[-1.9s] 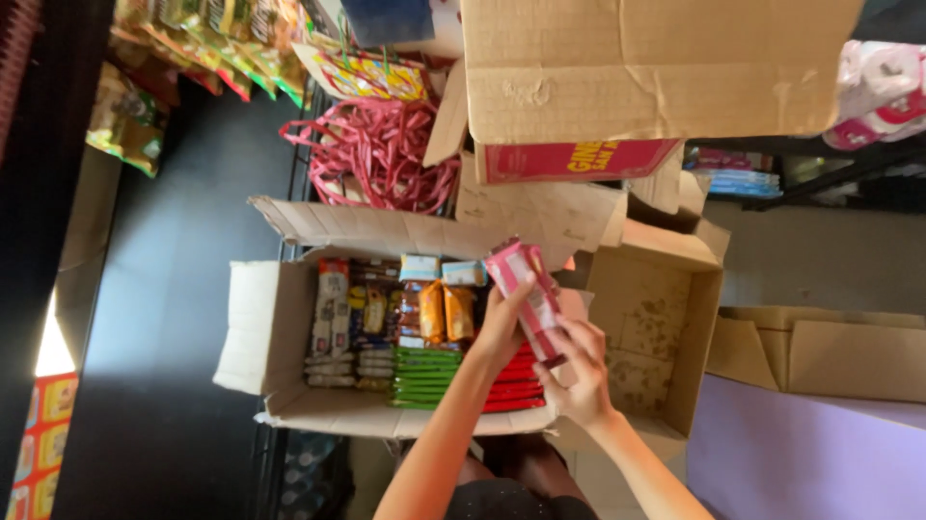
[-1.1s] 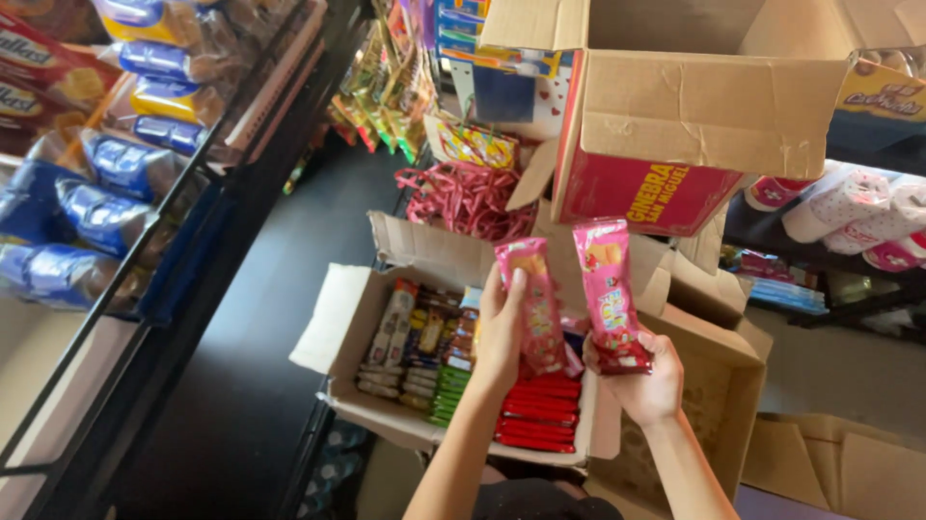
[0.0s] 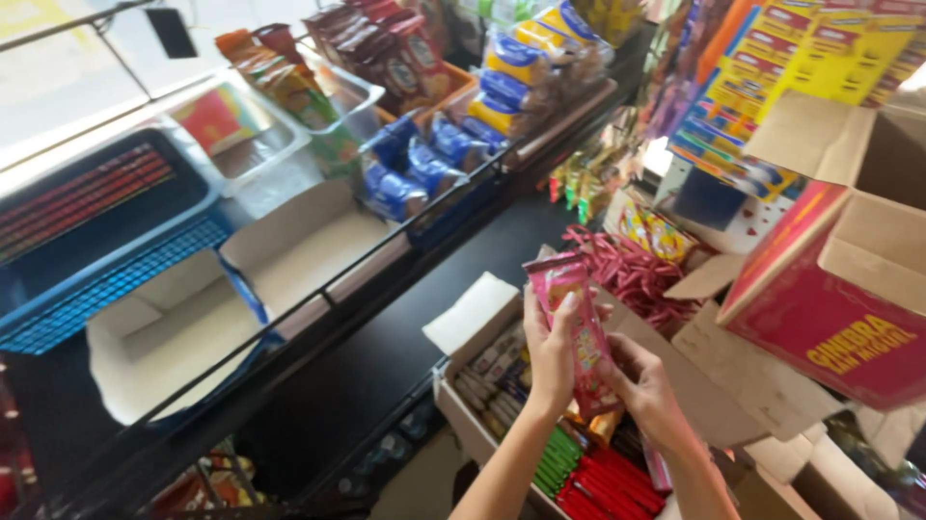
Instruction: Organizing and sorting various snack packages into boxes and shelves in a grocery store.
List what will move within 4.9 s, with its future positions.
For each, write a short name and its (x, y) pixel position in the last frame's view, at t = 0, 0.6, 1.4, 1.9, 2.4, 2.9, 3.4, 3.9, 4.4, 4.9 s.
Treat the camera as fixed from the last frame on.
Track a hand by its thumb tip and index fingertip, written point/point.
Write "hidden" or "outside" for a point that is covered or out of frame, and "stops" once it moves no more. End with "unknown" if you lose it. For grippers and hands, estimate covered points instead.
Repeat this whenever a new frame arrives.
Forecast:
pink snack packets: (574, 329) (419, 192) outside (266, 9) (276, 28) (266, 62) stops
left hand: (570, 295)/(567, 278) (436, 212)/(422, 191) (281, 83)/(276, 56) (282, 97)/(268, 78) (278, 99)/(269, 89) (281, 104)/(267, 89) (280, 104)/(268, 88) (281, 103)/(272, 91) (273, 103)/(273, 89) (275, 85)/(265, 64)
right hand: (602, 362)/(590, 348) (437, 141)/(426, 83) outside outside (271, 5)/outside (259, 55)/(239, 43) (256, 55)/(244, 26) (299, 110)/(299, 106) (284, 107)/(264, 100) (301, 119)/(284, 117)

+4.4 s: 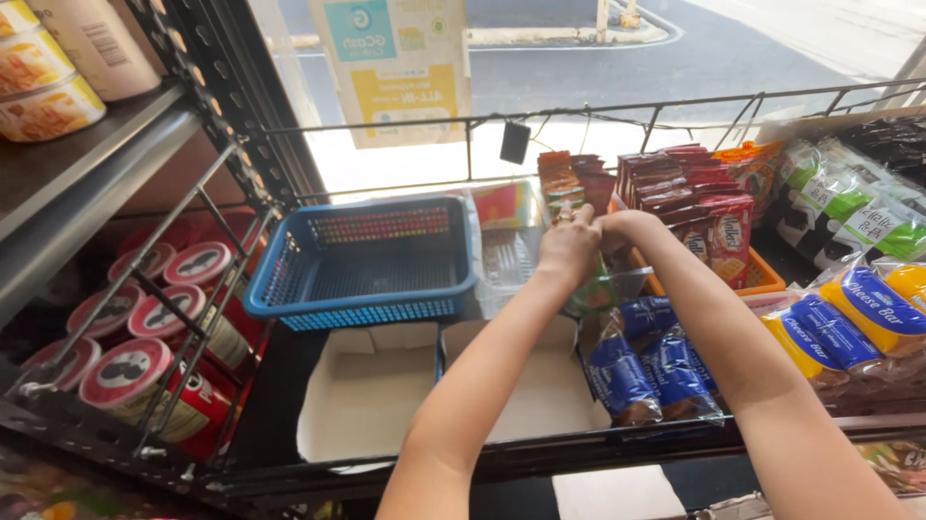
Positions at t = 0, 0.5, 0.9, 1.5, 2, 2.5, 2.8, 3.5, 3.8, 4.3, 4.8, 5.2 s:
left hand: (586, 242)/(593, 227) (602, 232)/(603, 208) (606, 208)/(596, 194) (788, 198)/(738, 207) outside outside outside outside outside outside outside outside
right hand: (585, 236)/(570, 221) (595, 253)/(578, 243) (612, 252)/(597, 247) (703, 279)/(690, 263) outside outside outside outside outside outside outside outside

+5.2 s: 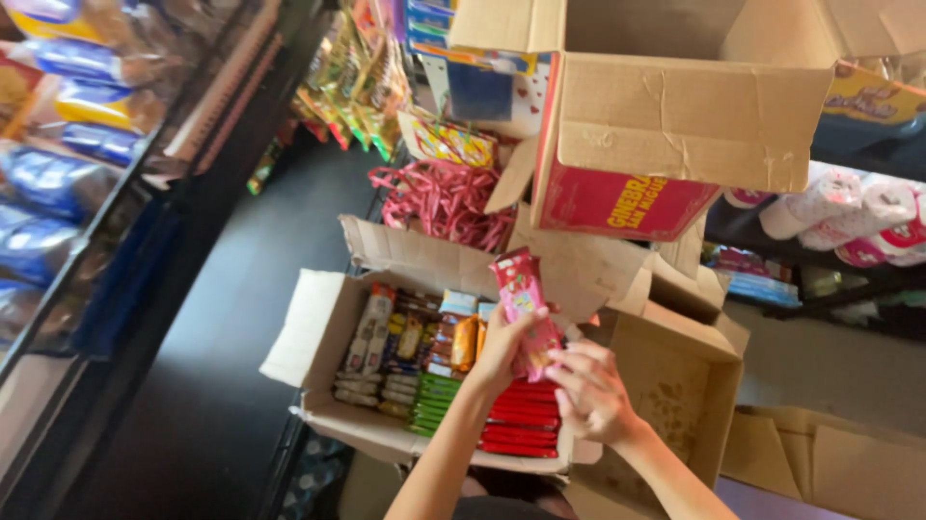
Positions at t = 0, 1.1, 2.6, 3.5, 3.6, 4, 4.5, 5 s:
pink snack packet: (527, 313) (28, 481) outside outside outside outside stops
pink snack packet: (532, 318) (168, 382) outside outside outside outside outside hidden
left hand: (542, 313)/(541, 299) (87, 417)/(95, 384) outside outside outside outside outside outside
right hand: (561, 380)/(554, 369) (235, 405)/(226, 388) outside outside outside outside outside outside

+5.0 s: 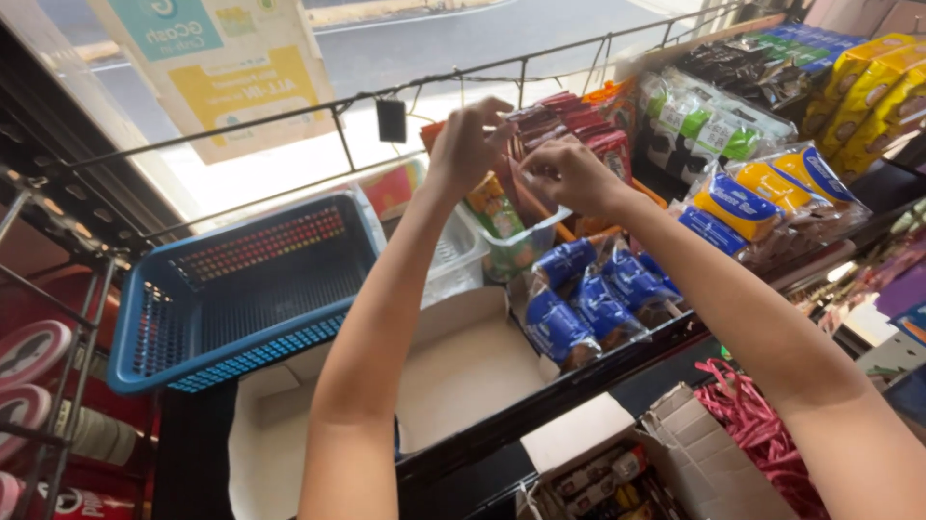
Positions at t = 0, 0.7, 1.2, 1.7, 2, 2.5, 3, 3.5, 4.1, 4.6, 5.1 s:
left hand: (514, 131)/(509, 111) (768, 268)/(731, 258) outside outside outside outside outside outside outside outside outside
right hand: (527, 179)/(524, 175) (717, 261)/(717, 252) (832, 500)/(808, 492) outside outside outside outside outside outside outside outside

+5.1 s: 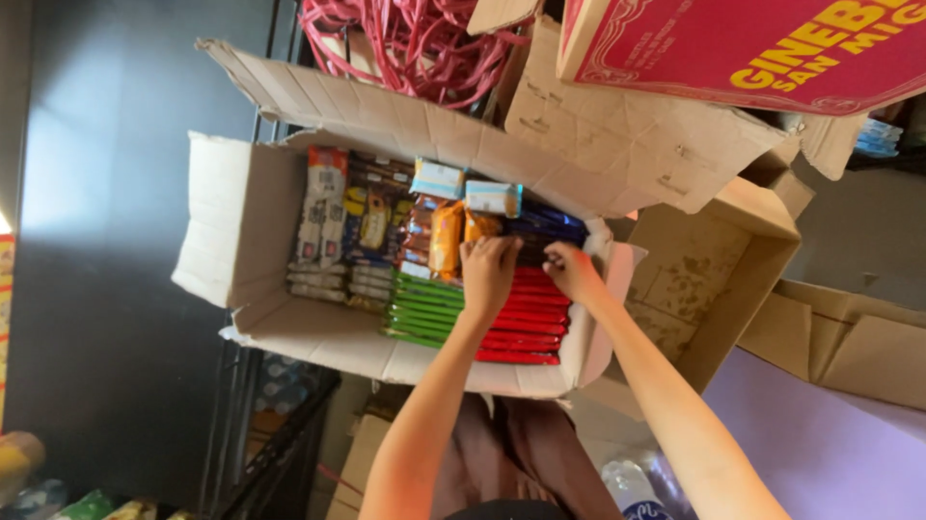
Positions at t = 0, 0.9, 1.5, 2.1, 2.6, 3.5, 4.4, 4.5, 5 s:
red Fita cracker packet: hidden (515, 315) (519, 305) (485, 282) (447, 272) hidden hidden hidden hidden
red Fita cracker packet: hidden hidden hidden (536, 303) (577, 257) outside hidden hidden hidden
left hand: (517, 246)/(515, 244) (509, 342)/(503, 305) (504, 335)/(488, 325) (494, 318)/(484, 286) (434, 288)/(445, 262) unknown
right hand: (545, 265)/(547, 252) (533, 321)/(532, 308) (549, 290)/(550, 290) (540, 313)/(535, 302) (618, 274)/(618, 256) unknown

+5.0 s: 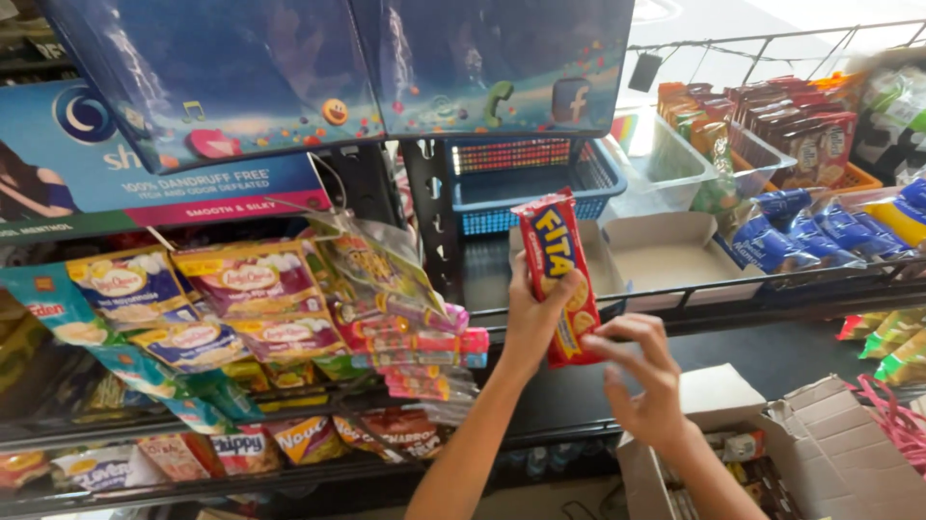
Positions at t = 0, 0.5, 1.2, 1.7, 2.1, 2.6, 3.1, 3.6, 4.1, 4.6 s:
red Fita cracker packet: (551, 282) (574, 236) (527, 99) (481, 130) (474, 132) (480, 93) hidden hidden hidden (505, 143)
red Fita cracker packet: (561, 277) (584, 234) (534, 97) (483, 129) (476, 131) (480, 93) hidden hidden hidden (509, 144)
left hand: (577, 275)/(557, 256) (598, 243)/(570, 212) (527, 130)/(506, 116) (478, 141)/(467, 136) (480, 154)/(465, 125) (477, 119)/(457, 125) (467, 114)/(453, 105) (464, 106)/(454, 101) (494, 118)/(494, 117) (566, 132)/(567, 135)
right hand: (611, 364)/(593, 335) (591, 191)/(586, 151) (533, 83)/(518, 55) (461, 106)/(456, 92) (454, 102)/(445, 87) (465, 105)/(465, 82) (464, 128)/(459, 120) (465, 140)/(461, 130) (482, 132)/(489, 110) (562, 134)/(564, 122)

